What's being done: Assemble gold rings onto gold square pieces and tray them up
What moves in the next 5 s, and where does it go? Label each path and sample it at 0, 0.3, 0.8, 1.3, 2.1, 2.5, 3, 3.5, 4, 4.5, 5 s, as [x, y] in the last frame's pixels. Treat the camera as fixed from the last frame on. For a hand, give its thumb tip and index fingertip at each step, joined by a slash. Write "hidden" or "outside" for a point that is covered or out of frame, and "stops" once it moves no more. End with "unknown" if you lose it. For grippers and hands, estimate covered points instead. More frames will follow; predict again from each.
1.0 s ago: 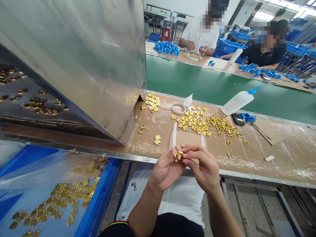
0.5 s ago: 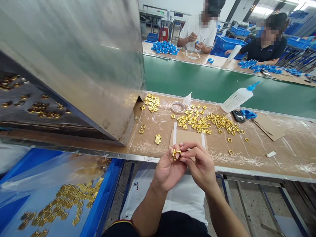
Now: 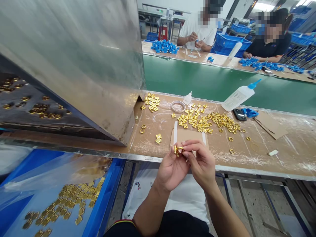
gold ring with square top: [178, 151] [177, 150] [176, 155] [178, 154] [175, 156] [174, 154] [176, 155] [179, 154] [181, 156] [179, 157] [177, 156]
left hand: [178, 142]/[177, 151] [174, 145]/[177, 154] [174, 149]/[173, 158] [175, 148]/[178, 158] [173, 142]/[170, 158] [173, 141]/[170, 157] [176, 142]/[173, 157] [177, 152]/[175, 155] [180, 152]/[180, 160] [177, 152]/[176, 157] [174, 150]/[174, 155]
right hand: [184, 149]/[181, 151] [183, 151]/[181, 152] [180, 155]/[180, 155] [184, 155]/[182, 155] [181, 157]/[180, 158] [180, 155]/[179, 160] [182, 155]/[181, 158] [185, 155]/[183, 158] [186, 160]/[184, 157] [184, 159]/[183, 162] [183, 156]/[181, 165]

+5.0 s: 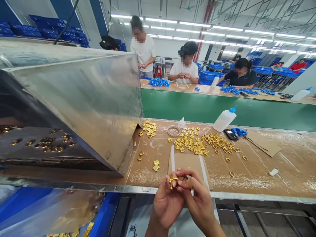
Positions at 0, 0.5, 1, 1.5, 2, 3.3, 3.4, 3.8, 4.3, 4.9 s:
gold ring with square top: [173, 182] [173, 182] [172, 181] [172, 181] [172, 181] [175, 192] [176, 192] [177, 192] [178, 189] [181, 190]
left hand: [170, 176]/[171, 182] [170, 175]/[171, 180] [173, 175]/[171, 178] [172, 173]/[171, 179] [170, 176]/[170, 180] [173, 187]/[173, 194] [173, 187]/[173, 194] [174, 187]/[173, 193] [180, 190]/[180, 193] [181, 195]/[182, 185]
right hand: [179, 183]/[178, 192] [179, 182]/[176, 192] [179, 182]/[176, 192] [179, 182]/[175, 192] [179, 182]/[175, 191] [183, 187]/[179, 184] [182, 188]/[178, 187] [182, 188]/[179, 189] [187, 187]/[183, 181] [184, 191]/[181, 186]

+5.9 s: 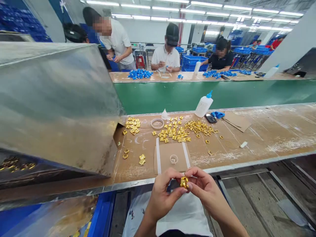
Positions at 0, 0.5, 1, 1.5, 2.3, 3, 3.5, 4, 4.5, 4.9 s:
gold ring with square top: [184, 182] [194, 146] [183, 117] stops
gold square piece: [142, 162] [142, 162] [142, 162] [142, 162] [138, 159] [161, 164] [167, 167] [165, 167] [167, 168] [168, 168]
left hand: [186, 188]/[185, 178] [175, 169]/[173, 165] [127, 194]/[126, 194] [123, 198]/[130, 191] [141, 154]/[141, 153] [164, 164]/[163, 160] [170, 170]/[170, 166] [167, 169]/[168, 164] [169, 171]/[170, 167] [170, 171]/[171, 166]
right hand: [186, 182]/[185, 177] [195, 142]/[195, 144] [179, 110]/[180, 108] [184, 132]/[189, 137] [188, 156]/[190, 159] [191, 156]/[189, 159] [175, 160]/[171, 161] [173, 159]/[169, 159] [179, 157]/[177, 160] [181, 152]/[180, 155]

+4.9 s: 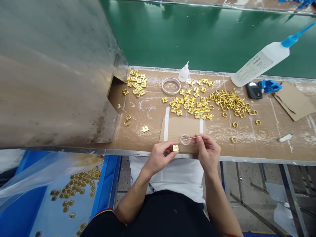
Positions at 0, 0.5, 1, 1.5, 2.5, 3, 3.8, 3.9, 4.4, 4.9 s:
thin glue applicator stick: [191, 138] [192, 141] [184, 150] stops
right hand: [197, 136]/[194, 137] [201, 139]/[199, 140] [189, 150]/[187, 149] [187, 150]/[185, 149] [185, 150]/[182, 149] [186, 150]/[184, 149] [185, 150]/[182, 150] [185, 150]/[182, 150] [186, 150]/[183, 150] [189, 151]/[187, 150]

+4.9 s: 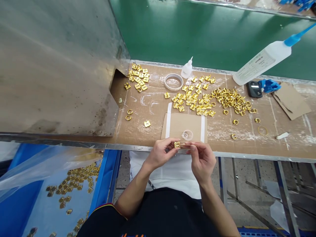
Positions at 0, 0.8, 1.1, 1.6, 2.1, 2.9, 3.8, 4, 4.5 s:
thin glue applicator stick: [186, 145] [192, 136] [196, 135] [186, 146] stops
right hand: [191, 146]/[189, 145] [196, 136]/[190, 139] [203, 134]/[199, 135] [192, 147]/[189, 146] [188, 147]/[186, 145] stops

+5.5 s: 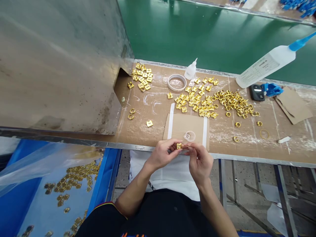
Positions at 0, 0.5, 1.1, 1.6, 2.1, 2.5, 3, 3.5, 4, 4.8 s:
thin glue applicator stick: [186, 147] [186, 147] [185, 147] [186, 146] [192, 136] [192, 136] [190, 146] [187, 147] stops
right hand: [191, 147]/[185, 147] [190, 146]/[185, 147] [189, 147]/[185, 146] [189, 147]/[186, 146] [196, 136]/[192, 137] [195, 135]/[191, 136] [199, 146]/[196, 146] [192, 145]/[188, 145] [190, 145]/[187, 146] [189, 145]/[186, 145]

